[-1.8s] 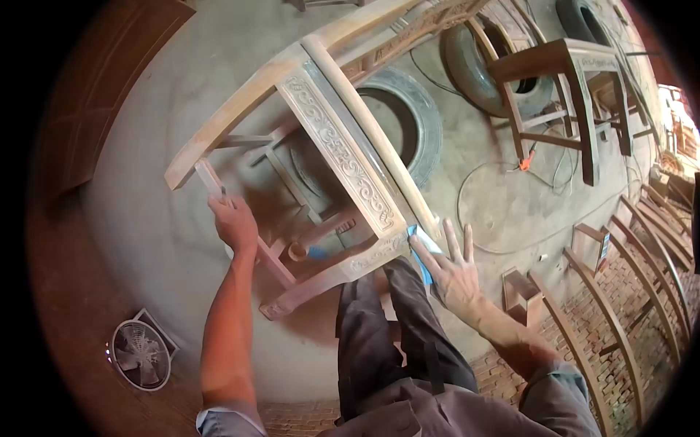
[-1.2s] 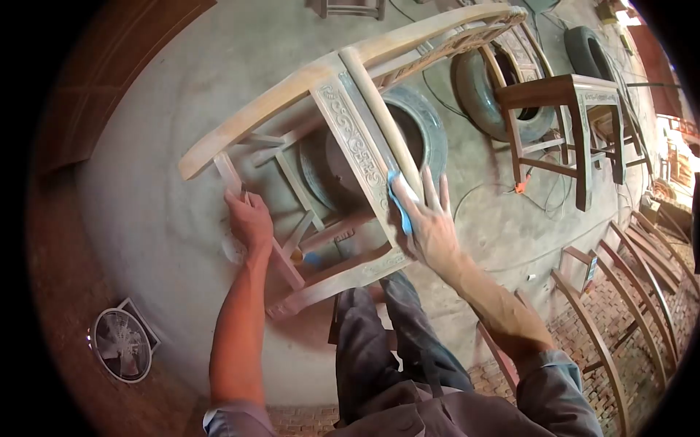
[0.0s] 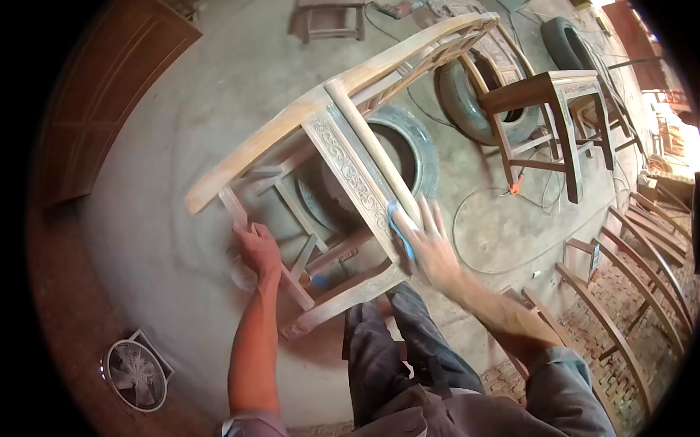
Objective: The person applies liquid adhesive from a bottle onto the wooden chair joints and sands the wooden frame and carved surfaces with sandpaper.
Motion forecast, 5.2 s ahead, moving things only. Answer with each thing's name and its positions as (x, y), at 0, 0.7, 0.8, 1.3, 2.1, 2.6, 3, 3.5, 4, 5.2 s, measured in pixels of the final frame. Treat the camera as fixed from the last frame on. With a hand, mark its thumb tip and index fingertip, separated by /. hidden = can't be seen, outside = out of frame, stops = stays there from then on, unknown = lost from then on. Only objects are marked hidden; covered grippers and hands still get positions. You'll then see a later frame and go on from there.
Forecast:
pale carved wooden chair: (350, 177) (353, 176) (358, 176) (357, 171) (357, 169) (360, 172) stops
blue sandpaper: (400, 232) (405, 243) (422, 269) (381, 209) (397, 234) (375, 188) (375, 174) (383, 175) (390, 176) (396, 180)
right hand: (407, 249)/(396, 210) (418, 267)/(408, 227) (431, 284)/(423, 249) (392, 225)/(379, 184) (405, 244)/(391, 205) (401, 203)/(368, 168) (389, 182)/(355, 157) (396, 190)/(366, 167) (397, 180)/(371, 166) (406, 182)/(372, 164)

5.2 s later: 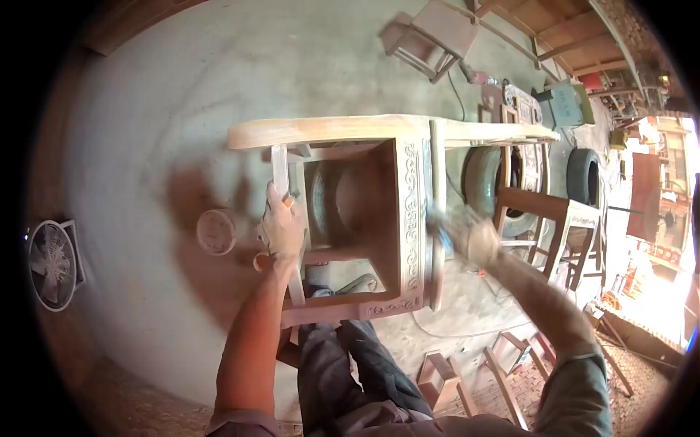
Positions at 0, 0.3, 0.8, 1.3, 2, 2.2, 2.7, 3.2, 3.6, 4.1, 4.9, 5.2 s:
blue sandpaper: (440, 231) (429, 316) (415, 353) (402, 360) (420, 361) (429, 351) (435, 231) (446, 203) (442, 182) (439, 198) (429, 176) (434, 192)
small orange-handled scraper knife: (290, 200) (286, 199) (397, 351) (451, 362) (455, 361) (449, 351) (454, 260) stops
left hand: (290, 204)/(271, 184) (292, 202)/(274, 182) (409, 355)/(401, 358) (396, 359)/(392, 356) (406, 331)/(412, 333) (439, 331)/(440, 320) (432, 235)/(438, 197) (436, 207)/(436, 167) (433, 186)/(435, 145) (429, 198)/(435, 162) (418, 173)/(440, 151) (426, 185)/(440, 161)
right hand: (445, 236)/(428, 208) (437, 321)/(423, 303) (415, 378)/(428, 346) (462, 350)/(458, 343) (450, 351)/(442, 361) (441, 342)/(434, 355) (456, 259)/(458, 251) (451, 265)/(449, 256) (452, 259)/(447, 253) stops

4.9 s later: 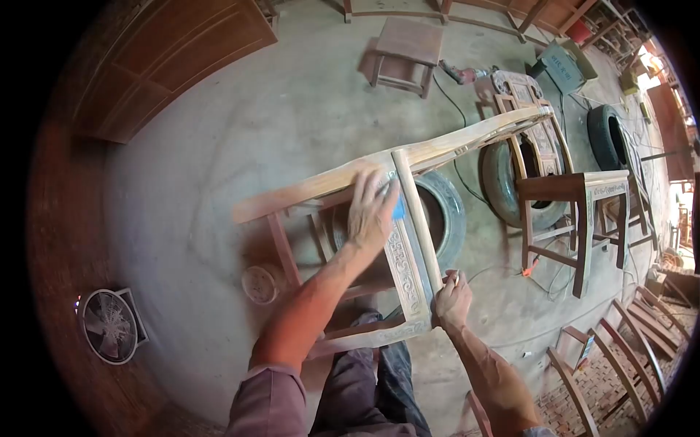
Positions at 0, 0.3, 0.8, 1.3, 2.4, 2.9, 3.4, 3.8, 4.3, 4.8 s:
blue sandpaper: (396, 206) (403, 220) (404, 208) (408, 228) (418, 209) (415, 189) (411, 173) (427, 225) (415, 184) (408, 199)
left hand: (386, 206)/(398, 181) (395, 216)/(400, 190) (395, 211)/(396, 181) (402, 227)/(401, 197) (413, 206)/(405, 174) (411, 193)/(401, 160) (408, 183)/(396, 150) (421, 218)/(412, 183) (412, 194)/(402, 161) (398, 190)/(417, 172)

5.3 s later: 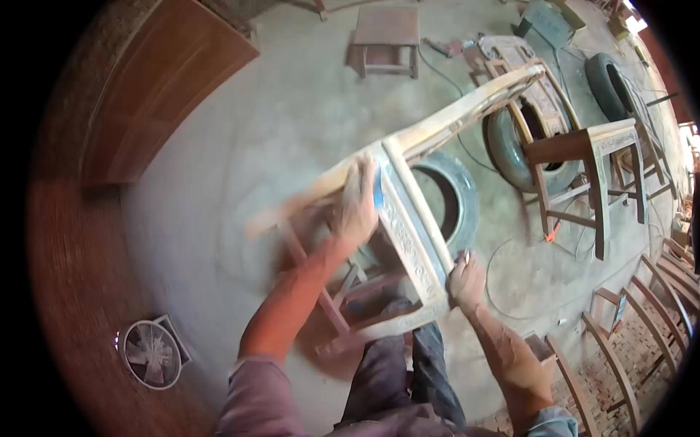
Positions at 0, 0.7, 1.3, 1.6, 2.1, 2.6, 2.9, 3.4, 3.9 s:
pale carved wooden chair: (398, 229) (407, 235) (412, 215) (413, 211) (410, 221) (414, 221) (429, 212) (411, 228) (416, 230)
blue sandpaper: (377, 191) (404, 199) (367, 264) (352, 289) (332, 321) (346, 333) (356, 341) (375, 355) (301, 289)
small orange-handled scraper knife: (466, 258) (468, 256) (471, 247) (470, 245) (465, 327) (473, 316) (478, 309) (487, 296) (464, 325)
left hand: (371, 194)/(370, 164) (398, 198)/(396, 175) (352, 416)/(350, 413) (316, 386)/(310, 378) (332, 323)/(332, 322) (388, 341)/(385, 346) (432, 352)/(421, 345) (376, 349)/(374, 339) (304, 291)/(296, 282)
right hand: (462, 258)/(459, 255) (465, 253)/(461, 254) (463, 248)/(463, 249) (462, 246)/(465, 246) (470, 282)/(456, 292) (499, 261)/(500, 270) (514, 241)/(518, 243) (466, 302)/(476, 291) (447, 328)/(450, 331)

